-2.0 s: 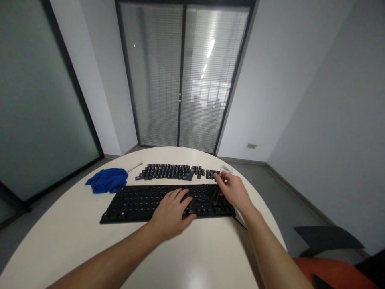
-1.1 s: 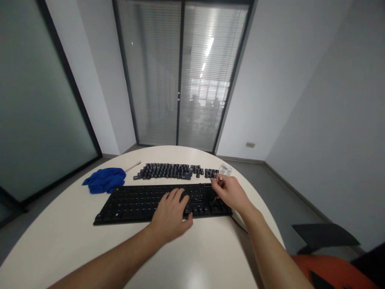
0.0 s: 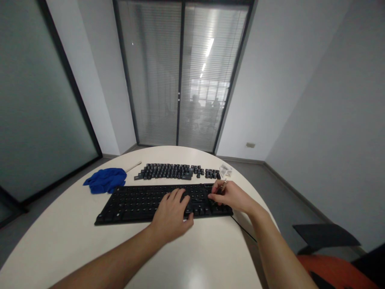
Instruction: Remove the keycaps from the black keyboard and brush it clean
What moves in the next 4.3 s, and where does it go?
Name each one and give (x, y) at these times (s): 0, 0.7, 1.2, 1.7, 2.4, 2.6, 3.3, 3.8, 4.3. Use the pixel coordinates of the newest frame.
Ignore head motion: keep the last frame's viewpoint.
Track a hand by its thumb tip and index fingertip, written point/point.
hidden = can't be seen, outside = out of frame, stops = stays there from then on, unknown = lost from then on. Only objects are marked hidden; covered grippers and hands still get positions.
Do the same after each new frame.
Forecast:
keycap puller with black handle: (220, 191) (217, 191) (220, 190) (222, 188) (203, 194) (204, 194) (203, 191) (203, 192) (203, 195)
black keycap: hidden hidden (212, 203) (213, 202) (189, 198) (188, 197) stops
left hand: (190, 213)/(190, 199) (191, 212)/(191, 197) (191, 211)/(191, 198) (191, 212)/(191, 198) (189, 201)/(189, 198) (188, 200)/(189, 195) (190, 201)/(190, 198) (187, 195)/(189, 192) (189, 199)/(189, 194)
right hand: (210, 195)/(213, 195) (212, 200)/(211, 196) (215, 198)/(213, 196) (215, 196)/(214, 195) (192, 196)/(192, 197) (193, 196)/(192, 196) (201, 178)/(199, 191) (193, 195)/(190, 190) (194, 198)/(190, 192)

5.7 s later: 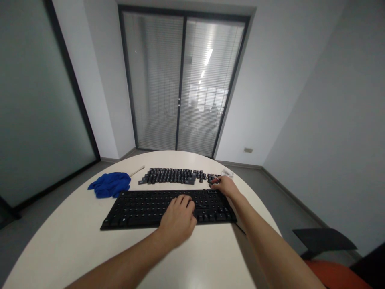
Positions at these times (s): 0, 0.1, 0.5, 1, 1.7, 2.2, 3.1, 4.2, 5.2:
keycap puller with black handle: (217, 181) (217, 181) (218, 180) (225, 190) (226, 196) stops
left hand: (191, 215)/(194, 213) (192, 215)/(194, 212) (192, 213)/(194, 212) (198, 214)/(195, 209) (198, 214)/(195, 210) (199, 214)/(195, 211) (199, 214)/(195, 210) (199, 214)/(195, 210) (201, 219)/(196, 208)
right hand: (213, 187)/(212, 183) (212, 187)/(212, 183) (212, 186)/(213, 182) (225, 176)/(217, 185) (220, 182)/(222, 195) (223, 181)/(228, 194) (222, 184)/(226, 197) (221, 184)/(226, 196) (215, 197)/(216, 197)

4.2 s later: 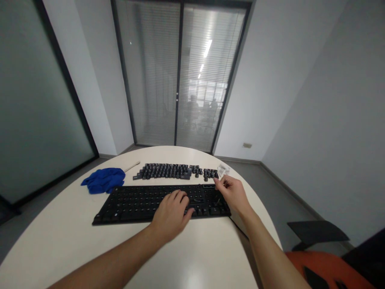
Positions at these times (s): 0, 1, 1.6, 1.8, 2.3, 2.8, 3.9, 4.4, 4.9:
keycap puller with black handle: (219, 191) (221, 189) (222, 191) (221, 190) (221, 189) (211, 186) (202, 190) stops
black keycap: hidden hidden hidden (214, 202) (215, 203) (202, 196) (188, 195) stops
left hand: (192, 209)/(189, 205) (194, 213)/(190, 203) (194, 213)/(190, 202) (194, 213)/(190, 202) (194, 214)/(190, 203) (191, 206)/(191, 200) (188, 197)/(189, 193) stops
right hand: (215, 178)/(220, 190) (209, 191)/(210, 191) (214, 198)/(215, 200) (213, 197)/(218, 204) (213, 195)/(217, 201) (201, 189)/(201, 188) (192, 193)/(190, 192) (191, 192)/(192, 192) (196, 186)/(192, 189)

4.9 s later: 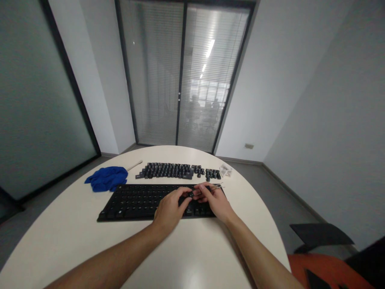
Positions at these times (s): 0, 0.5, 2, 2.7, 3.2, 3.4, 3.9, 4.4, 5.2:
keycap puller with black handle: (205, 191) (203, 190) (202, 196) (204, 194) (224, 182) (222, 181) (217, 174) (215, 173) (214, 173)
black keycap: (190, 195) (188, 193) (190, 196) (194, 193) (216, 184) (216, 184) (213, 180) stops
left hand: (189, 198)/(192, 191) (187, 195)/(191, 191) (192, 198)/(187, 196) (190, 198)/(192, 194) (194, 208)/(195, 199) stops
right hand: (199, 185)/(195, 188) (200, 186)/(194, 187) (193, 199)/(190, 193) (199, 197)/(196, 192) (218, 183)/(217, 179) (219, 183)/(218, 180) (216, 180)/(215, 178) stops

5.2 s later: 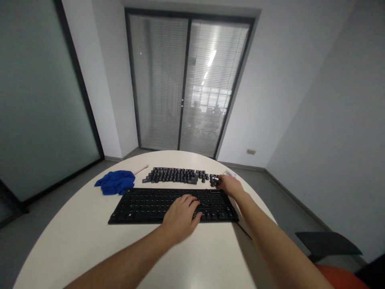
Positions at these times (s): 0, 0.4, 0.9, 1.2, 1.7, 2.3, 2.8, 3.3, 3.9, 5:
keycap puller with black handle: (218, 179) (222, 178) (229, 186) (233, 191) (234, 194) (231, 197) (235, 197) (234, 198) stops
right hand: (220, 187)/(219, 182) (220, 178)/(221, 180) (227, 177)/(224, 182) (231, 178)/(230, 190) (230, 179)/(230, 192) (233, 181)/(229, 194) (239, 177)/(234, 194) (238, 178)/(233, 194) (227, 183)/(226, 196) (229, 205)/(228, 205)

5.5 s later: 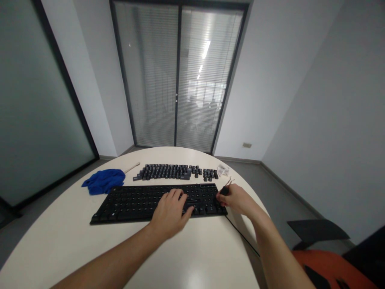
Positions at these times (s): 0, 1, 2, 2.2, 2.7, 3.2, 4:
keycap puller with black handle: (224, 190) (203, 190) (203, 190) (203, 190) (199, 194) (200, 195) (223, 180)
black keycap: (217, 201) (190, 196) (188, 195) (188, 195) (187, 195) (189, 194) (217, 181)
left hand: (192, 206)/(188, 199) (190, 204)/(190, 195) (186, 198)/(188, 194) (186, 198)/(188, 193) (187, 198)/(188, 194) (185, 198)/(187, 194) (189, 206)/(191, 197)
right hand: (219, 196)/(220, 201) (195, 192)/(193, 192) (194, 188)/(191, 191) (199, 184)/(195, 190) (191, 196)/(187, 194) (191, 197)/(189, 195) (219, 180)/(219, 179)

